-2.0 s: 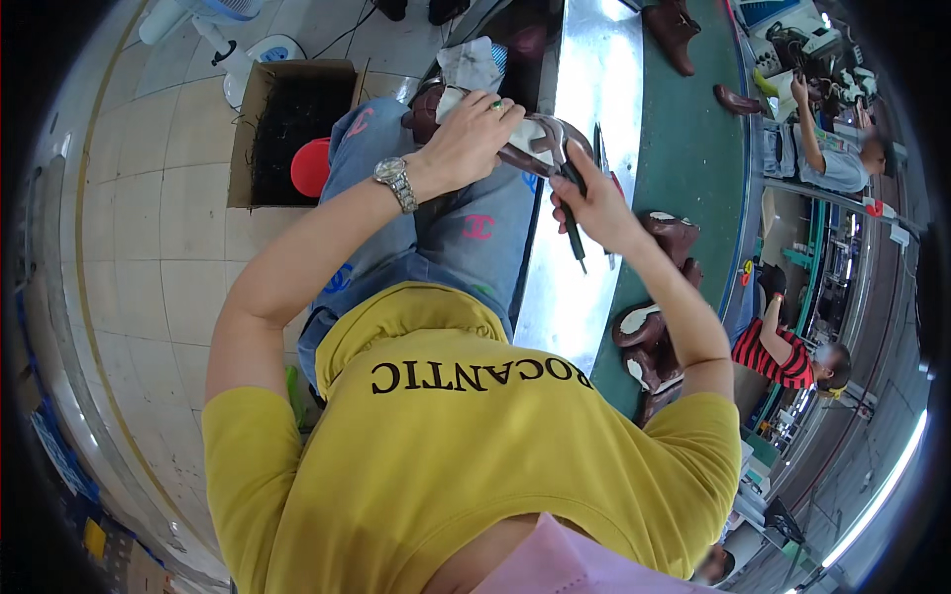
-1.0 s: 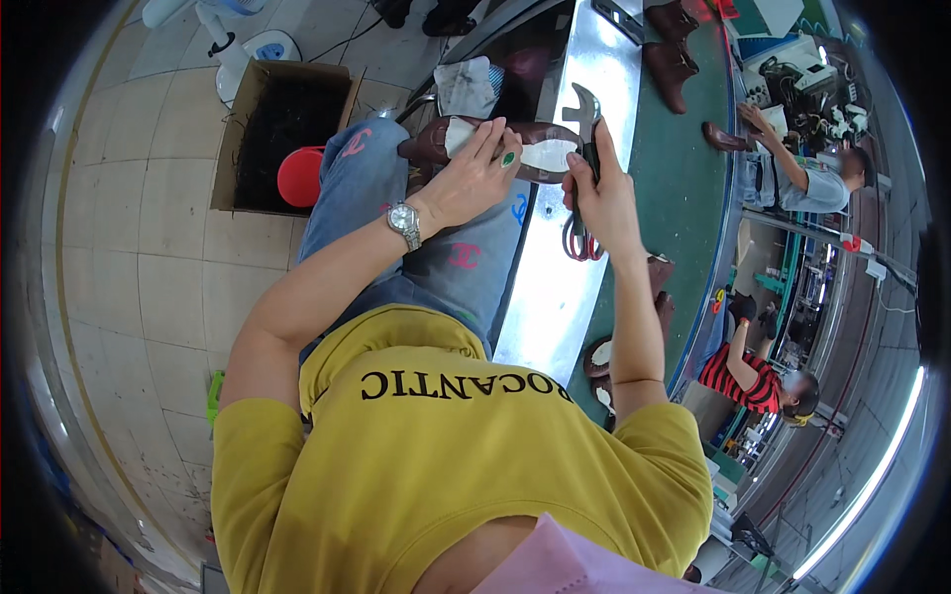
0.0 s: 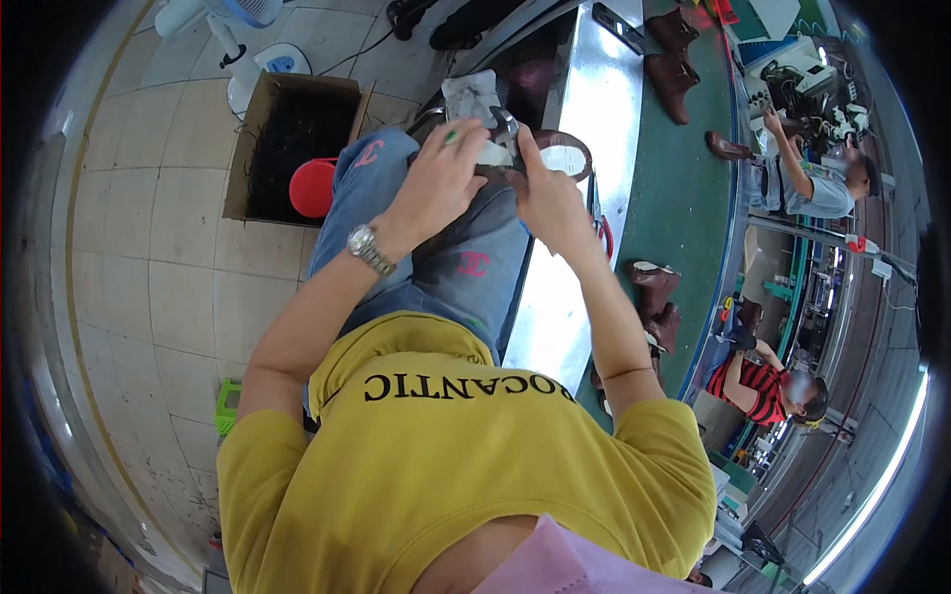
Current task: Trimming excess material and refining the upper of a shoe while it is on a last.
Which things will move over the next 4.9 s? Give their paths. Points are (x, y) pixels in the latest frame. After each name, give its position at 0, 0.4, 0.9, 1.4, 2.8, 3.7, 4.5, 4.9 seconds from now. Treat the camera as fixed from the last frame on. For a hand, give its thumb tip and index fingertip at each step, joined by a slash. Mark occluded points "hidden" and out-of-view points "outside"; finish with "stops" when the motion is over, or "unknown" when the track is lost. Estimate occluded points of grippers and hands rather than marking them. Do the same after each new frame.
brown leather ankle boot on a last: (502, 154) (489, 153) (441, 222) (472, 197) (566, 228) (664, 243) stops
brown leather ankle boot on a last: (670, 83) (670, 83) (670, 83) (670, 83) hidden (682, 87) (705, 136) (592, 232)
green-handled lasting pliers: (517, 153) (527, 143) (558, 222) (564, 243) (559, 261) stops
left hand: (482, 178)/(488, 134) (434, 224)/(414, 175) (466, 215)/(454, 191) (477, 285)/(444, 171) (555, 144)/(549, 136) (390, 174)/(378, 137) (458, 147)/(447, 102) (500, 286)/(528, 179)
right hand: (512, 171)/(527, 121) (532, 159)/(532, 113) (553, 243)/(568, 213) (542, 255)/(551, 230) (563, 279)/(564, 256) (648, 77)/(666, 79) (723, 130)/(708, 134) (613, 166)/(589, 167)

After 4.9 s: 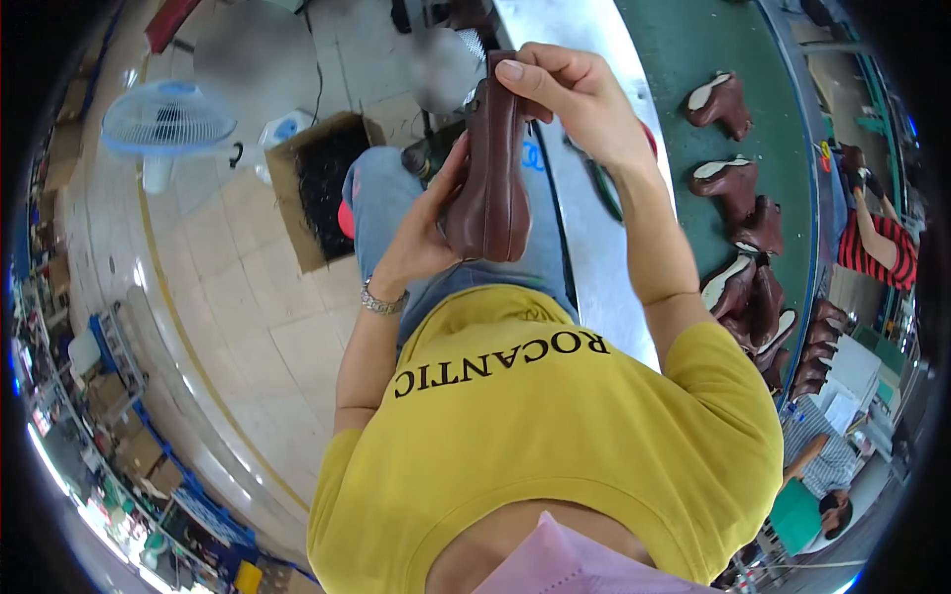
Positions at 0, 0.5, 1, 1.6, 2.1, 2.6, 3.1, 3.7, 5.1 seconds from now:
brown leather ankle boot on a last: (490, 171) (387, 193) (389, 217) (378, 218) (372, 224) (376, 219) (381, 216) (389, 216) (387, 238)
green-handled lasting pliers: (600, 181) (591, 163) (593, 158) (468, 153) (473, 151) (424, 61) (443, 108) (592, 156) (592, 156)
red-handled scissors: (648, 141) (648, 141) (648, 141) (648, 141) (648, 141) (648, 141) (648, 141) (614, 116) (619, 109)
thin black band: hidden hidden (390, 165) (403, 156) (410, 158) (411, 156) (405, 158) (391, 159) (250, 224)
left hand: (495, 250)/(462, 133) (396, 248)/(373, 209) (398, 167)/(396, 161) (379, 155)/(374, 135) (380, 139)/(380, 126) (387, 155)/(388, 128) (378, 145)/(369, 136) (370, 164)/(351, 139) (275, 181)/(273, 173)
right hand: (503, 72)/(491, 87) (587, 187)/(596, 156) (595, 177)/(602, 148) (445, 160)/(435, 120) (443, 161)/(438, 111) (415, 117)/(392, 53) (449, 130)/(409, 81) (619, 137)/(634, 122) (619, 128)/(636, 112)

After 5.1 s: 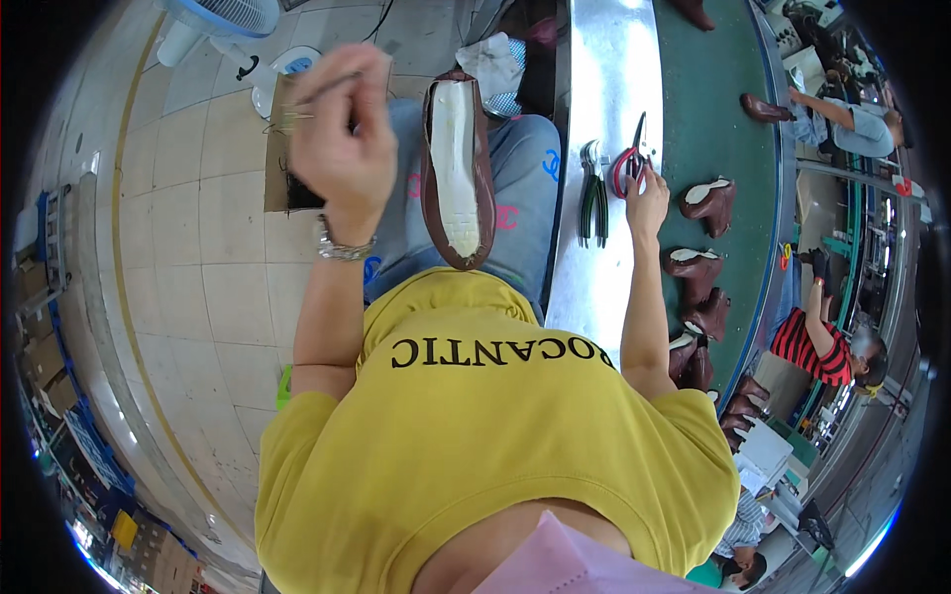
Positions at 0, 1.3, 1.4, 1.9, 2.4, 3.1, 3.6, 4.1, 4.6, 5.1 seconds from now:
brown leather ankle boot on a last: (456, 171) (473, 171) (467, 175) (456, 175) (460, 175) (486, 156) (529, 100) (520, 124) (515, 107) (515, 105)
green-handled lasting pliers: (593, 193) (513, 170) (515, 139) (472, 127) (464, 146) (530, 199) (597, 157) (581, 169) (584, 111) (599, 81)
red-handled scissors: (633, 160) (608, 132) stops
left hand: (376, 62)/(377, 55) (444, 127)/(448, 112) (448, 132)/(447, 110) (452, 153)/(452, 123) (435, 166)/(438, 148) (493, 253)/(487, 230) (541, 67)/(525, 70) (509, 148)/(523, 100) (515, 134)/(517, 87) (518, 129)/(513, 91)
right hand: (626, 176)/(644, 168) (523, 192)/(483, 142) (519, 163)/(475, 110) (489, 144)/(450, 105) (481, 168)/(436, 124) (546, 217)/(524, 166) (585, 159)/(580, 127) (572, 171)/(579, 133) (572, 118)/(575, 72) (580, 93)/(597, 59)

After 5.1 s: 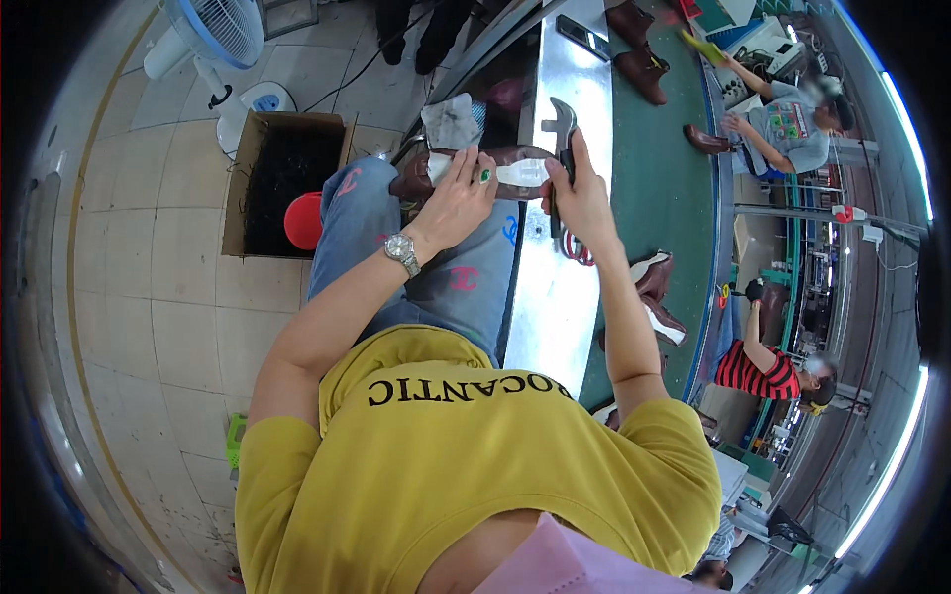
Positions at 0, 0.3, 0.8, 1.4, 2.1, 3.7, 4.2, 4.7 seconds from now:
brown leather ankle boot on a last: (483, 174) (483, 173) (479, 167) (478, 164) (432, 236) (435, 288) (431, 261) (427, 260)
green-handled lasting pliers: (563, 156) (545, 155) (515, 158) (486, 155) (520, 208) (476, 324) (484, 298) (550, 302)
left hand: (485, 198)/(485, 162) (486, 198)/(487, 163) (444, 175)/(449, 140) (448, 194)/(432, 124) (443, 237)/(414, 194) (458, 265)/(438, 246) (449, 233)/(439, 228) (369, 164)/(450, 189)
right hand: (547, 170)/(564, 136) (539, 172)/(558, 129) (515, 181)/(520, 125) (486, 180)/(491, 124) (508, 230)/(510, 173) (455, 331)/(464, 299) (467, 301)/(481, 279) (493, 337)/(513, 262)

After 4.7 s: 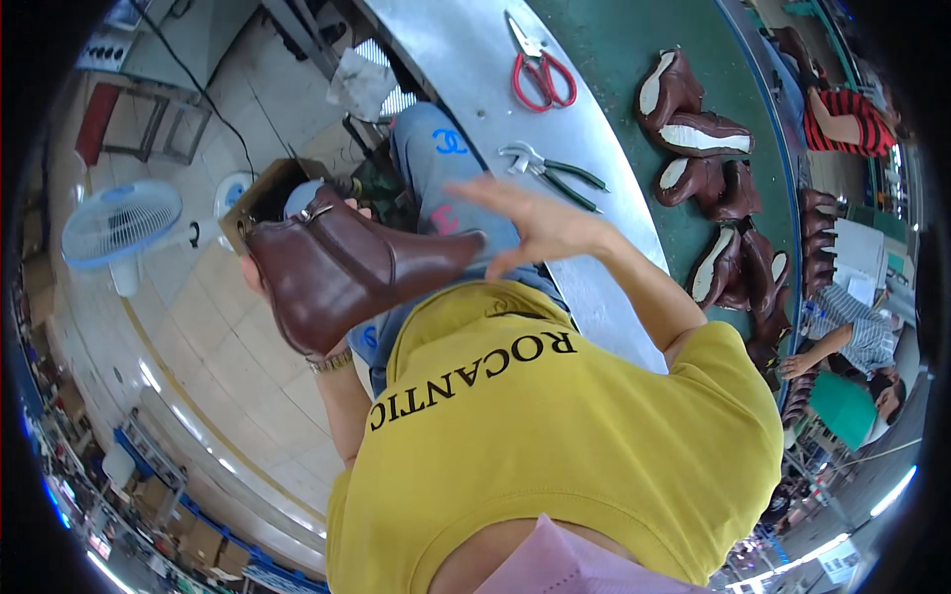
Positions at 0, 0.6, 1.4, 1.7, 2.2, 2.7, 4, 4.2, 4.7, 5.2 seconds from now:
brown leather ankle boot on a last: (357, 270) (558, 44) hidden hidden hidden hidden (660, 64) stops
brown leather ankle boot on a last: outside outside outside outside outside (524, 68) (422, 282) (430, 285) (424, 294) (440, 312)
left hand: (241, 262)/(326, 194) (265, 158)/(429, 80) unknown
right hand: (493, 273)/(454, 190) (585, 74)/(601, 53) outside outside outside outside (435, 283)/(402, 231) (445, 288)/(415, 239) (417, 295)/(401, 276) (400, 307)/(414, 295)

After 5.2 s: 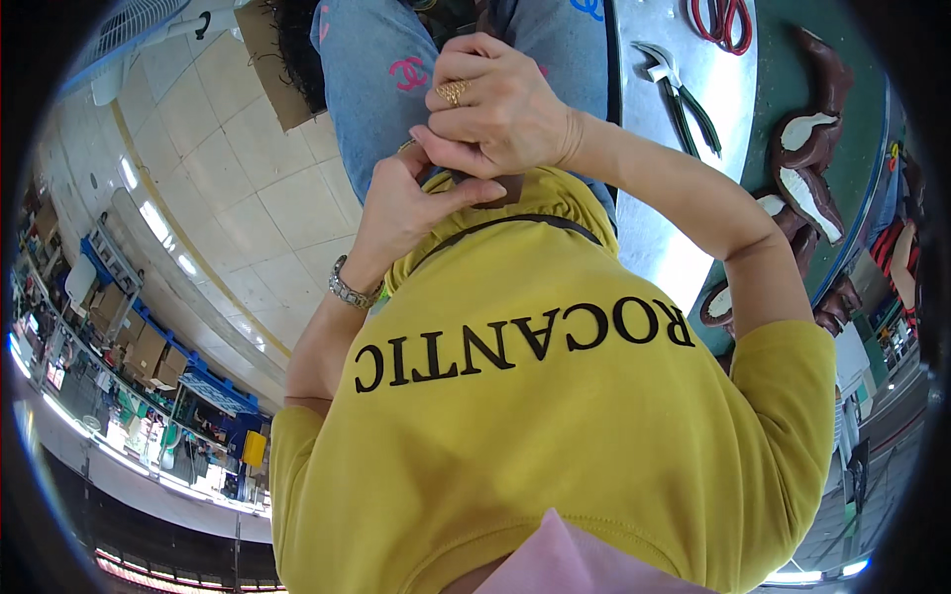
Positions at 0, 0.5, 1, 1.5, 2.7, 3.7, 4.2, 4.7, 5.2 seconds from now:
brown leather ankle boot on a last: (483, 166) (477, 134) (480, 131) (484, 92) (445, 13) (420, 16) (402, 27) (401, 30) (414, 38)
green-handled lasting pliers: (678, 97) (678, 97) (678, 97) (678, 97) (678, 97) outside outside hidden outside
left hand: (490, 189)/(465, 161) (486, 154)/(458, 136) (497, 166)/(465, 132) (491, 144)/(454, 75) (451, 83)/(424, 10) outside outside outside outside
right hand: (425, 138)/(451, 128) (412, 89)/(438, 84) (417, 87)/(441, 86) (426, 49)/(453, 47) (591, 36)/outside outside outside unknown

